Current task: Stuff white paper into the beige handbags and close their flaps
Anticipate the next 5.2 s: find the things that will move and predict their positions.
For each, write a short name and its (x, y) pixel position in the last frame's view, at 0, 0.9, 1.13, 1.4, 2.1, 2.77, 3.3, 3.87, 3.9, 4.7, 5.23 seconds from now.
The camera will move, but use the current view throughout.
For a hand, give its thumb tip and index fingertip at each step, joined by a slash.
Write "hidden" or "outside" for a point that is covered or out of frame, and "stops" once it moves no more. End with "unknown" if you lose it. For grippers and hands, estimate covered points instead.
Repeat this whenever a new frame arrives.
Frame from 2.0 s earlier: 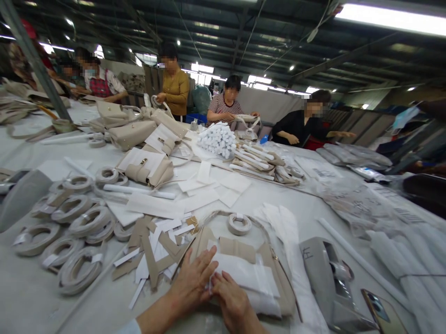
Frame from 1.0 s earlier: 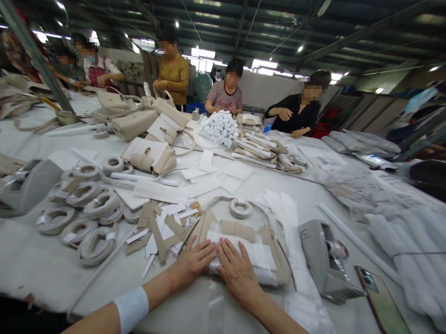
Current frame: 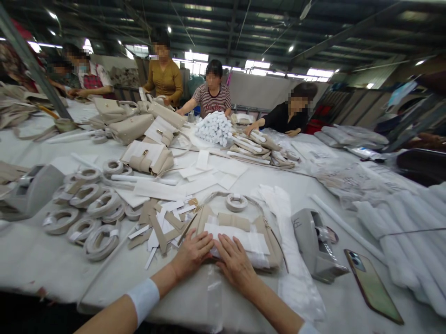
thin white wrapping strip: (215, 297) (209, 283) (198, 285) (199, 291) (201, 271) (212, 232) (214, 243) (213, 236) (213, 236) (214, 227) (213, 228)
left hand: (210, 253)/(216, 243) (210, 253)/(216, 242) (210, 253)/(216, 242) (209, 255)/(216, 244) (206, 256)/(215, 246) (210, 246)/(215, 248) (206, 244)/(213, 240) (210, 242)/(210, 248) (210, 242)/(210, 248) (209, 233)/(209, 237) (228, 265)/(220, 232)
right hand: (224, 261)/(216, 245) (221, 278)/(208, 269) (212, 273)/(203, 272) (212, 285)/(202, 286) (208, 266)/(201, 265) (220, 218)/(216, 223) (215, 242)/(214, 248) (216, 234)/(219, 244) (216, 233)/(219, 244) (217, 230)/(219, 237) (218, 228)/(220, 235)

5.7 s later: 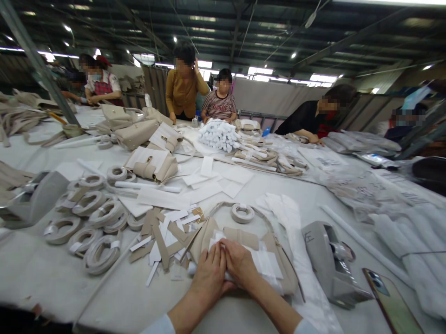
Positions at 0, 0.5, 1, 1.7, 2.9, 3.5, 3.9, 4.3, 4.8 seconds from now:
piece of clear tape: hidden hidden hidden (369, 295) (335, 292) (225, 238) (219, 237) (218, 239) (217, 234)
left hand: (237, 284)/(225, 248) (233, 282)/(227, 249) (221, 276)/(224, 255) (216, 273)/(224, 256) (227, 279)/(226, 250) (231, 279)/(227, 249) (230, 276)/(226, 247) (230, 267)/(226, 248) (231, 274)/(227, 248)
right hand: (227, 250)/(220, 242) (239, 238)/(235, 229) (388, 293)/(378, 299) (374, 289)/(369, 294) (326, 286)/(324, 289) (228, 243)/(229, 244) (223, 231)/(221, 235) (221, 236)/(221, 235) (222, 237)/(215, 228)

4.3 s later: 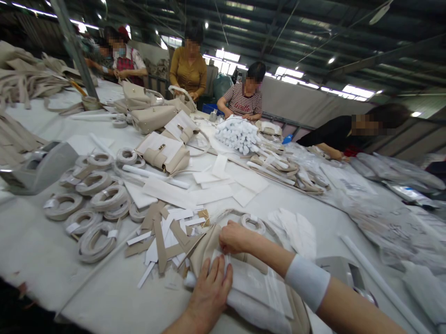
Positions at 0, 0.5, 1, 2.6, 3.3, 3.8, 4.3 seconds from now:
beige handbag wrapped in white paper: (247, 286) (247, 286) (247, 286) (245, 286) (244, 276) (247, 286) (248, 288)
left hand: (231, 289)/(231, 265) (232, 297)/(231, 266) (232, 297)/(232, 266) (207, 282)/(208, 263) unknown
right hand: (227, 250)/(227, 249) (227, 251)/(221, 239) (230, 229)/(235, 231) (298, 278)/(292, 262) (304, 315)/(298, 319) (301, 312)/(296, 319) (303, 316)/(297, 320)

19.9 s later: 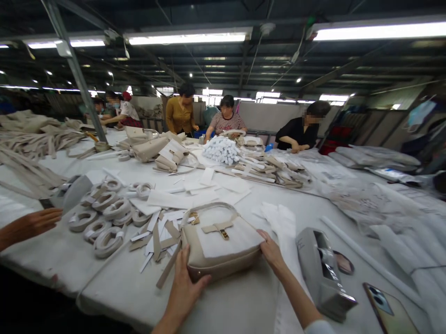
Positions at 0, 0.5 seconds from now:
beige handbag with gold clasp: (222, 243) (217, 264)
left hand: (205, 272)/(188, 243) (183, 276)/(180, 244)
right hand: (262, 237)/(257, 230) (265, 284)/(268, 274)

